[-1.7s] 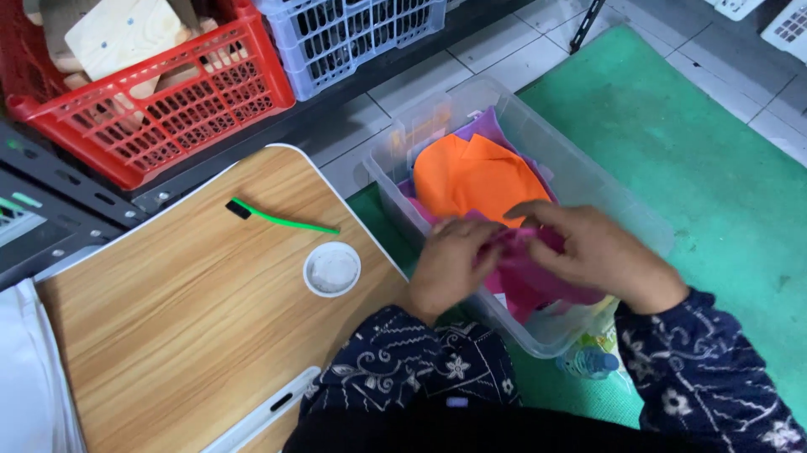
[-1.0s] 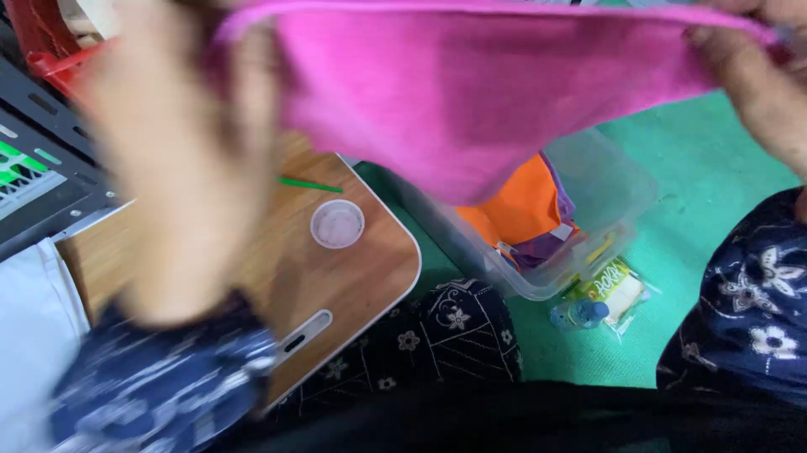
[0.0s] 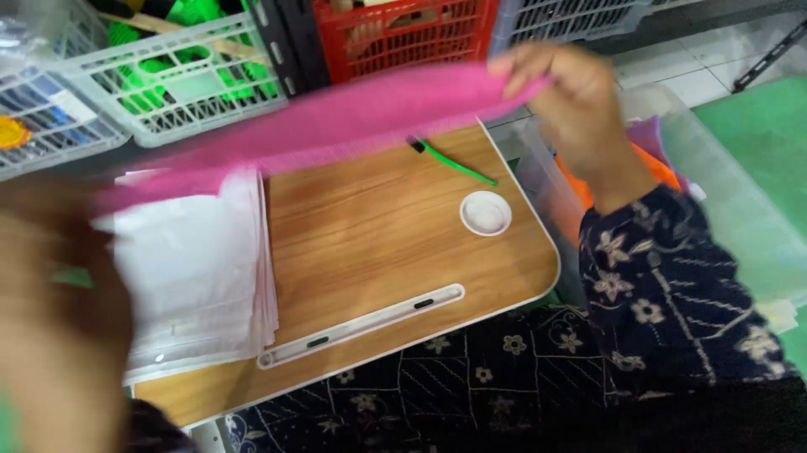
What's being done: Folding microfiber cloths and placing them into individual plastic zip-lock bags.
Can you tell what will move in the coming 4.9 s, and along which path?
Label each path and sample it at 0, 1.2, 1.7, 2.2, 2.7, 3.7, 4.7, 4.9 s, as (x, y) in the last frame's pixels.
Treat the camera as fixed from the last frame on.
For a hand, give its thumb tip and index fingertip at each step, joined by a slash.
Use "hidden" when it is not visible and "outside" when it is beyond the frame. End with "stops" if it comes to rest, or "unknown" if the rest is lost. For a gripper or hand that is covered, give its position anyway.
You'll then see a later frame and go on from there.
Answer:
pink microfiber cloth: (347, 126) (337, 207) (385, 235) (381, 222) stops
green brush with black bristles: (451, 164) (445, 188) (512, 170) (424, 140) (428, 127) (331, 202) (462, 128) (403, 153)
left hand: (82, 236)/(98, 200) (312, 318)/(314, 300) (338, 329)/(336, 294) (335, 196)/(302, 176) (325, 191)/(293, 171) (304, 190)/(282, 174) (299, 190)/(279, 174) (295, 187)/(278, 173)
right hand: (520, 87)/(510, 93) (463, 205)/(468, 192) (510, 183)/(538, 203) (441, 144)/(437, 141) (448, 152)/(434, 131) (355, 222)/(336, 208) (463, 147)/(466, 146) (403, 175)/(396, 166)

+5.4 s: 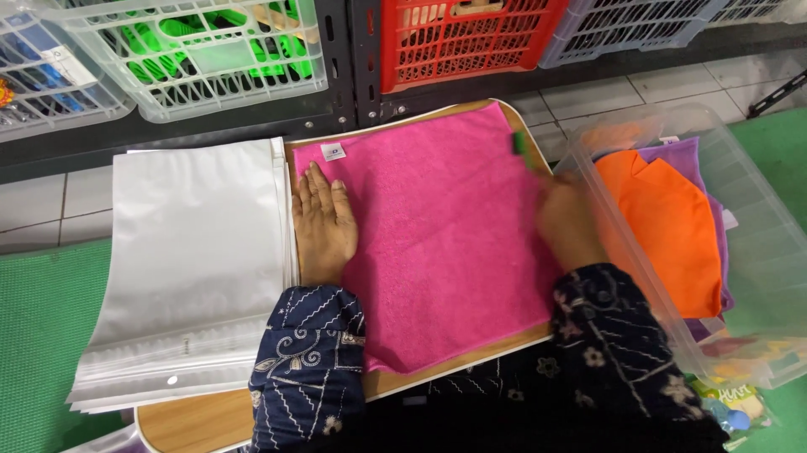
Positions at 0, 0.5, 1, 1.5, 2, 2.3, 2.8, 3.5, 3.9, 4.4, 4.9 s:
green brush with black bristles: (532, 167) (441, 213) (416, 245) (573, 216) (490, 246) (523, 238) (585, 253) (578, 265) (453, 337) (451, 363) (581, 300)
left hand: (335, 185)/(313, 167) (336, 185)/(312, 166) (370, 225)/(336, 194) (373, 266)/(337, 228) (363, 267)/(339, 228) (363, 269)/(341, 229) (364, 267)/(341, 228) (376, 306)/(361, 263) stops
right hand: (535, 194)/(528, 174) (461, 254)/(441, 228) (452, 293)/(427, 261) (588, 254)/(581, 235) (518, 299)/(506, 276) (548, 300)/(537, 273) (606, 296)/(590, 269) (604, 312)/(589, 285) (504, 391)/(479, 357) (513, 411)/(482, 380) (609, 364)/(595, 327)

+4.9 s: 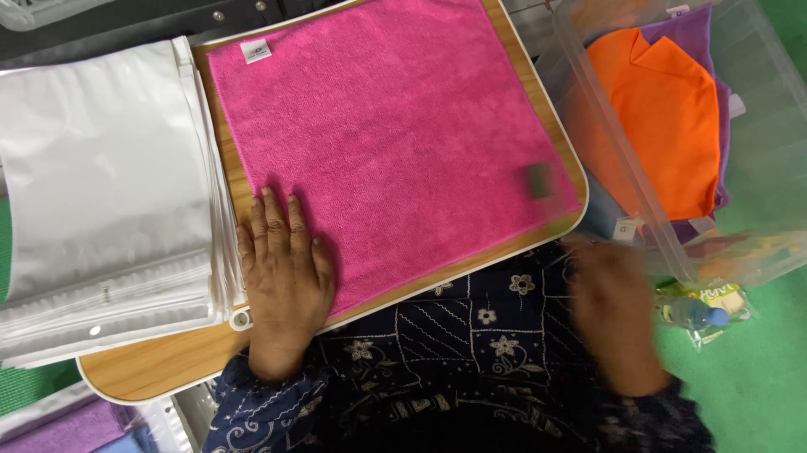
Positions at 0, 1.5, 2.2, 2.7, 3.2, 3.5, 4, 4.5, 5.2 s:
green brush with black bristles: (555, 211) (408, 226) (391, 217) (559, 129) (470, 151) (480, 131) (513, 108) (383, 157) (369, 143)
left hand: (318, 241)/(294, 189) (320, 243)/(292, 196) (319, 246)/(291, 199) (318, 246)/(287, 199) (317, 248)/(287, 201) (325, 226)/(291, 181) (327, 184)/(284, 141) stops
right hand: (582, 277)/(568, 239) (461, 283)/(433, 254) (446, 267)/(414, 239) (575, 185)/(565, 154) (502, 199)/(489, 177) (502, 195)/(492, 162) (532, 152)/(524, 135) (423, 204)/(402, 182) (411, 187)/(390, 166)

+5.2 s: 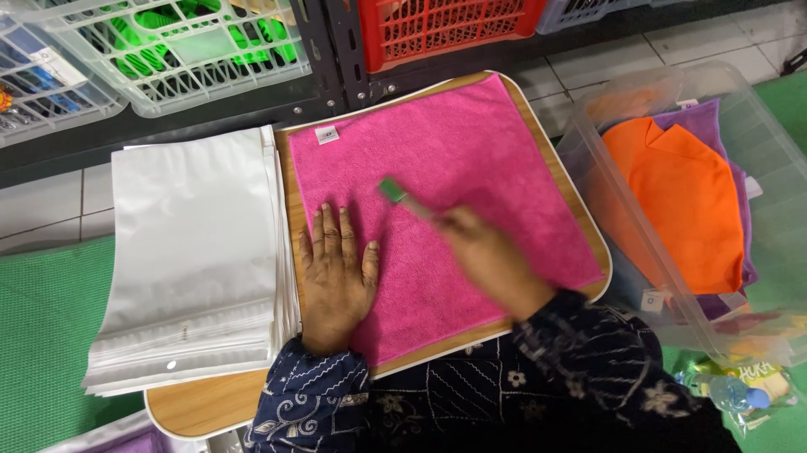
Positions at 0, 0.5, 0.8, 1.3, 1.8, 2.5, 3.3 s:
green brush with black bristles: (416, 206) (405, 201) (489, 141) (417, 166) (439, 197) (526, 172) (529, 178)
left hand: (378, 243)/(345, 205) (378, 243)/(346, 205) (377, 242)/(345, 204) (378, 243)/(347, 206) (379, 242)/(349, 207) (399, 301)/(377, 249) (401, 307)/(382, 257)
right hand: (450, 244)/(433, 226) (444, 243)/(424, 214) (496, 184)/(488, 174) (448, 194)/(432, 181) (479, 231)/(455, 213) (536, 212)/(534, 191) (547, 210)/(545, 195)

